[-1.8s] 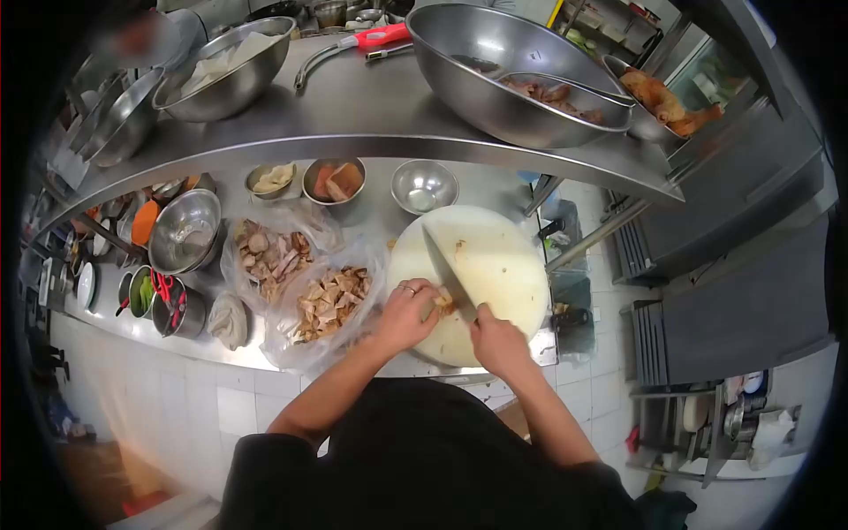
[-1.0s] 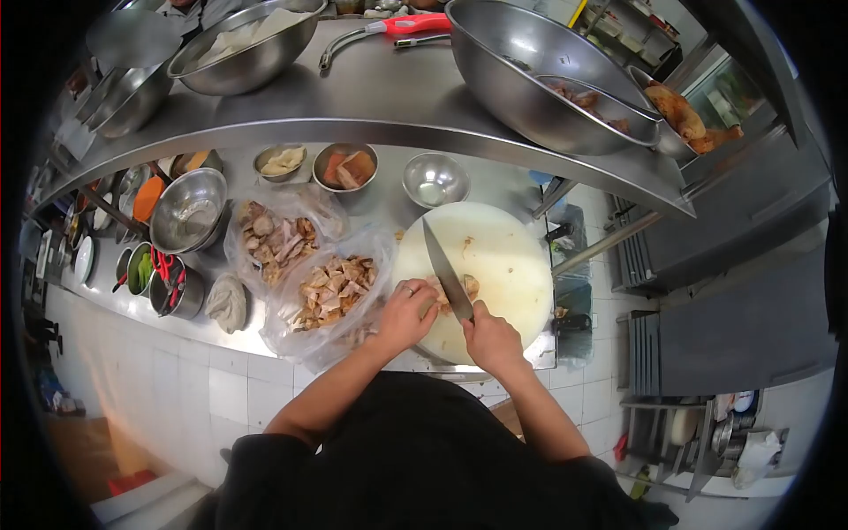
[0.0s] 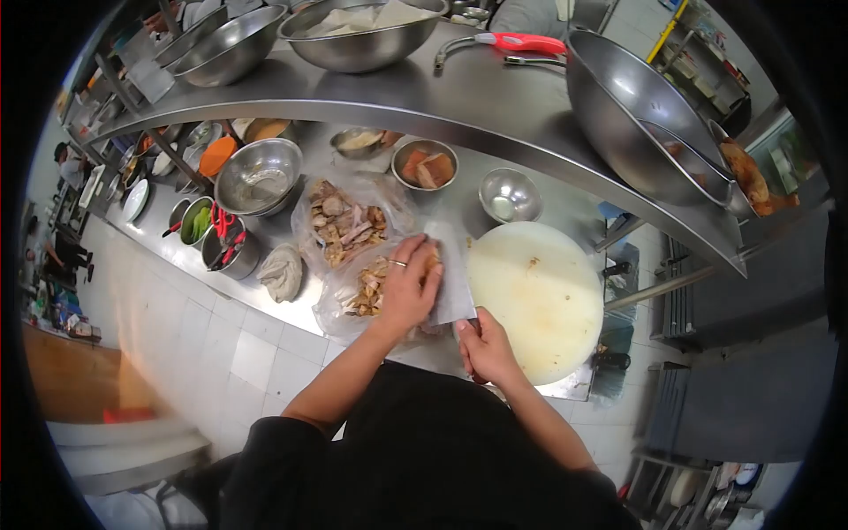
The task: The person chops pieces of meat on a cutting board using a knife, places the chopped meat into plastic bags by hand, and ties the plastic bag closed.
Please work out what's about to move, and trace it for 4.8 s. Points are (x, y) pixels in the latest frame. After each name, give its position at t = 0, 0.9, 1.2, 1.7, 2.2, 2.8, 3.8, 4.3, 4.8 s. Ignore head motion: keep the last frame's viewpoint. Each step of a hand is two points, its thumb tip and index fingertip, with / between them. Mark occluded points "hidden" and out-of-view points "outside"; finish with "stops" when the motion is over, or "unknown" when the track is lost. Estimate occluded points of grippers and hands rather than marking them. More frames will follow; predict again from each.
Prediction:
large kitchen knife: (453, 285) (539, 286) (539, 287) (546, 283) (526, 297) (518, 301) (486, 285) (534, 290) (545, 278)
piece of cooked meat: hidden hidden hidden (506, 311) (507, 323) (498, 327) (411, 265) hidden hidden
left hand: (442, 272)/(438, 249) (338, 202)/(328, 193) (341, 206)/(334, 201) (510, 324)/(515, 308) (500, 327)/(498, 323) (492, 335)/(494, 327) (408, 266)/(408, 248) (324, 219)/(319, 212) (490, 300)/(489, 288)
right hand: (463, 323)/(466, 326) (534, 320)/(533, 328) (534, 320)/(533, 326) (547, 327)/(547, 322) (539, 339)/(547, 336) (531, 342)/(536, 345) (497, 323)/(495, 326) (530, 326)/(528, 329) (539, 328)/(546, 325)

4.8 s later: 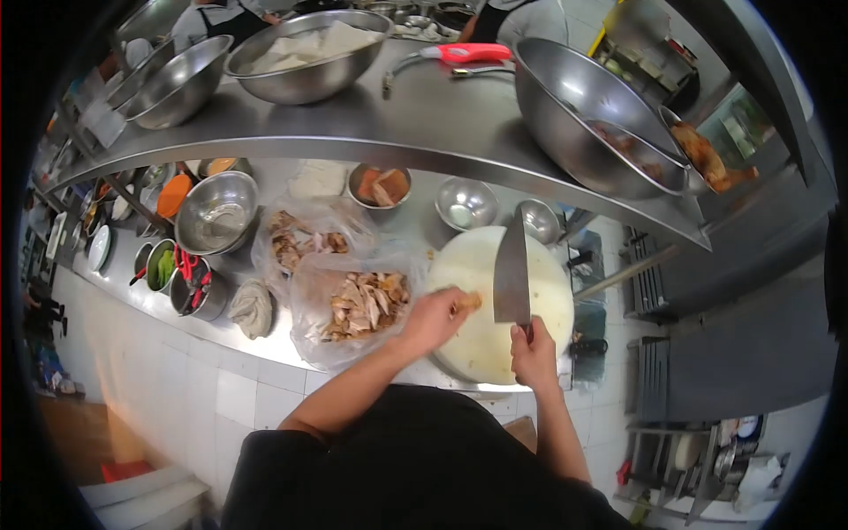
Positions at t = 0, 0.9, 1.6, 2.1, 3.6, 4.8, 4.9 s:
large kitchen knife: (511, 281) (502, 291) (521, 326) (444, 294) (499, 301) (497, 290) (480, 302)
piece of cooked meat: (470, 302) (479, 320) (488, 318) (390, 293) hidden hidden hidden
left hand: (461, 310)/(458, 298) (465, 330)/(463, 325) (473, 330)/(496, 301) (391, 306)/(394, 272) (288, 250)/(283, 237) (460, 329)/(460, 323) (461, 329)/(461, 325)
right hand: (513, 329)/(519, 325) (517, 329)/(526, 326) (527, 360)/(526, 365) (459, 335)/(460, 339) (501, 337)/(502, 343) (502, 349)/(513, 343) (496, 347)/(506, 341)

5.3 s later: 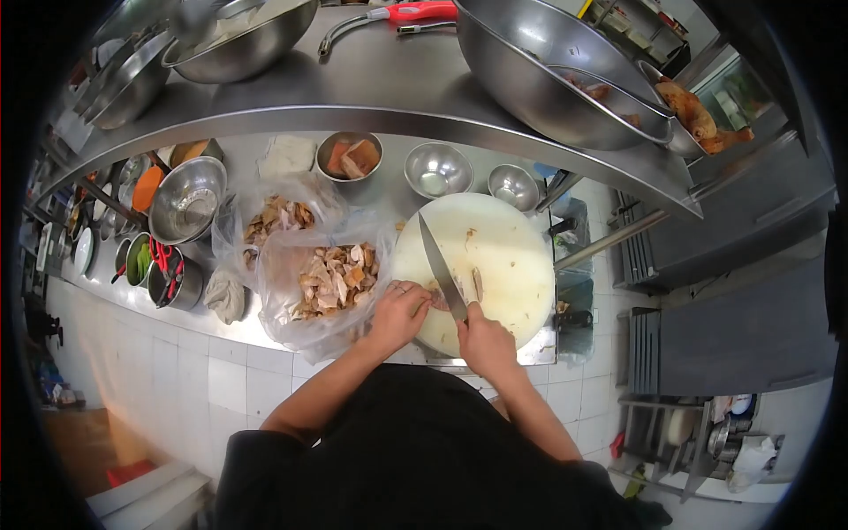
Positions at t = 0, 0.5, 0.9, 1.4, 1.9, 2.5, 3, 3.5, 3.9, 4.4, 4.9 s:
large kitchen knife: (443, 274) (500, 311) (404, 284) (477, 268) (479, 263) (478, 265) (467, 269) (443, 267) (509, 262) (447, 276) (427, 244)
piece of cooked meat: (439, 298) (456, 297) (381, 272) hidden hidden hidden hidden hidden hidden hidden hidden
piece of cooked meat: hidden hidden hidden hidden hidden (307, 202) (446, 287) (439, 298) (439, 298) (447, 284) (328, 273)
left hand: (425, 305)/(425, 301) (436, 301)/(475, 272) (374, 295)/(381, 245) (270, 218)/(258, 202) (292, 221)/(278, 205) (319, 187)/(301, 184) (441, 278)/(426, 260) (424, 295)/(424, 290) (441, 320)/(436, 265) (464, 303)/(461, 261) (337, 272)/(324, 248)
right hand: (461, 324)/(471, 318) (504, 349)/(502, 352) (422, 324)/(428, 329) (480, 304)/(481, 310) (480, 298)/(480, 306) (478, 301)/(477, 303) (484, 323)/(492, 312) (461, 312)/(473, 302) (517, 307)/(516, 311) (454, 322)/(454, 325) (442, 293)/(447, 281)

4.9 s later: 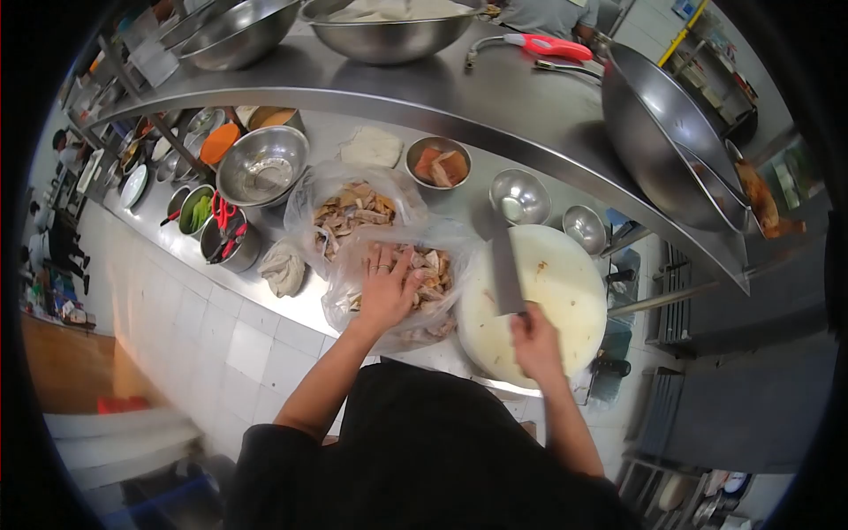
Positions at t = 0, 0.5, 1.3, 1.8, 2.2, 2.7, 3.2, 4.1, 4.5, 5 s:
large kitchen knife: (506, 269) (551, 281) (551, 281) (551, 281) (551, 281) (551, 281) (551, 281) (553, 287) (558, 302) (562, 297)
plastic bag of chopped meat: (401, 282) (405, 285) (416, 290) (422, 295) (426, 290) (419, 280) stops
plastic bag of large meat pieces: (352, 213) (352, 213) (352, 213) (352, 217) (338, 203) (346, 215) (348, 192) (344, 211) stops
piece of cooked meat: hidden hidden hidden hidden hidden hidden hidden hidden (440, 207) (525, 325)
left hand: (413, 275)/(406, 249) (360, 310)/(357, 297) (352, 296)/(358, 285) (404, 213)/(395, 216) (352, 133)/(366, 142) (301, 243)/(291, 248) (278, 192)/(280, 185) (344, 229)/(333, 219) (443, 220)/(455, 195) (510, 330)/(517, 312)
right hand: (513, 319)/(518, 308) (461, 255)/(474, 218) (475, 271)/(474, 267) (476, 273)/(475, 263) (486, 256)/(487, 243) (381, 196)/(412, 156) (409, 201)/(414, 186) (550, 344)/(569, 318) (560, 349)/(569, 342) (568, 356)/(578, 347)

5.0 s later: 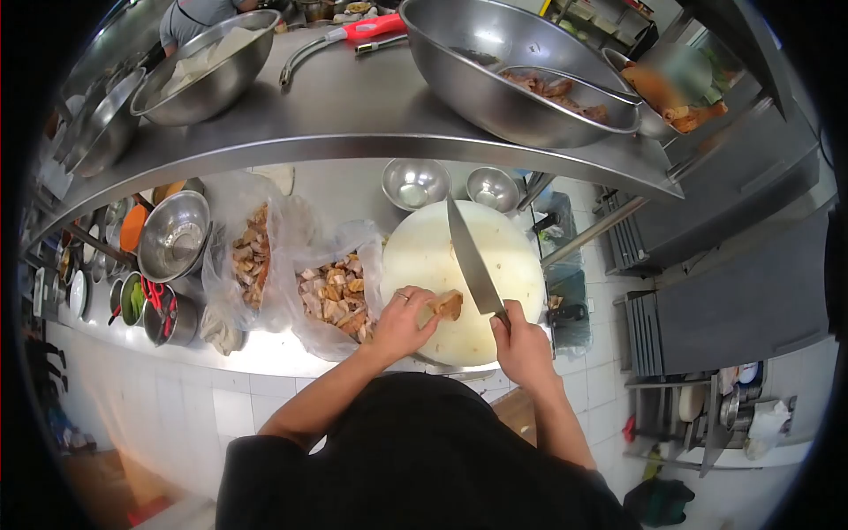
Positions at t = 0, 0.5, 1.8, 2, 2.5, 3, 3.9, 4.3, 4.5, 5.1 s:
large kitchen knife: (474, 266) (449, 282) (469, 280) (476, 281) (476, 280) (475, 278) (499, 305) (499, 302) (492, 300) (496, 293)
pale chunk of meat with brown skin: hidden hidden hidden hidden hidden hidden (469, 292) (468, 292) (469, 287) (446, 290)
left hand: (434, 316)/(433, 296) (434, 318)/(431, 313) (252, 257)/(251, 245) (243, 265)/(239, 257) (245, 269)/(241, 263) (231, 244)/(234, 250) (465, 305)/(466, 289) (466, 305)/(458, 293) (467, 295)/(456, 286) (447, 316)/(448, 290)
right hand: (497, 323)/(506, 311) (473, 327)/(484, 322) (476, 318)/(476, 321) (482, 316)/(482, 323) (482, 316)/(478, 318) (481, 316)/(478, 318) (508, 347)/(507, 343) (507, 345)/(509, 350) (500, 346)/(509, 343) (510, 343)/(516, 333)

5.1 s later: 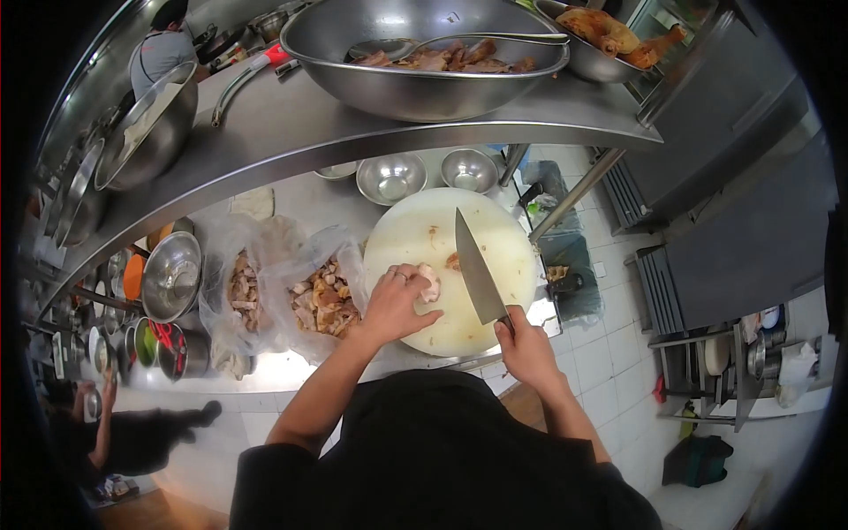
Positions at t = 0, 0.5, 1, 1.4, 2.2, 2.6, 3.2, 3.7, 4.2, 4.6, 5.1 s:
large kitchen knife: (478, 277) (462, 248) (429, 266) (430, 257) (504, 273) (386, 292) (436, 260) (445, 261) (443, 262) (441, 260) (454, 262)
pale chunk of meat with brown skin: (427, 282) (427, 283) (424, 287) (421, 290) (442, 285) (373, 293) hidden hidden hidden hidden hidden
piece of cooked meat: hidden hidden hidden hidden hidden hidden hidden hidden (214, 287) (322, 251) (377, 259)
left hand: (432, 309)/(429, 283) (428, 298)/(419, 273) (420, 299)/(411, 283) (412, 307)/(404, 296) (450, 302)/(442, 256) (396, 298)/(373, 273) (310, 289)/(305, 287) (268, 294)/(246, 284) (219, 284)/(218, 281) (322, 264)/(321, 249) (368, 274)/(359, 242)
right hand: (499, 327)/(505, 316) (483, 292)/(493, 287) (458, 301)/(468, 293) (450, 318)/(459, 306) (520, 309)/(519, 313) (413, 337)/(420, 339) (453, 297)/(455, 301) (457, 299)/(459, 301) (454, 298)/(459, 300) (456, 298)/(459, 301) (464, 304)/(467, 308)

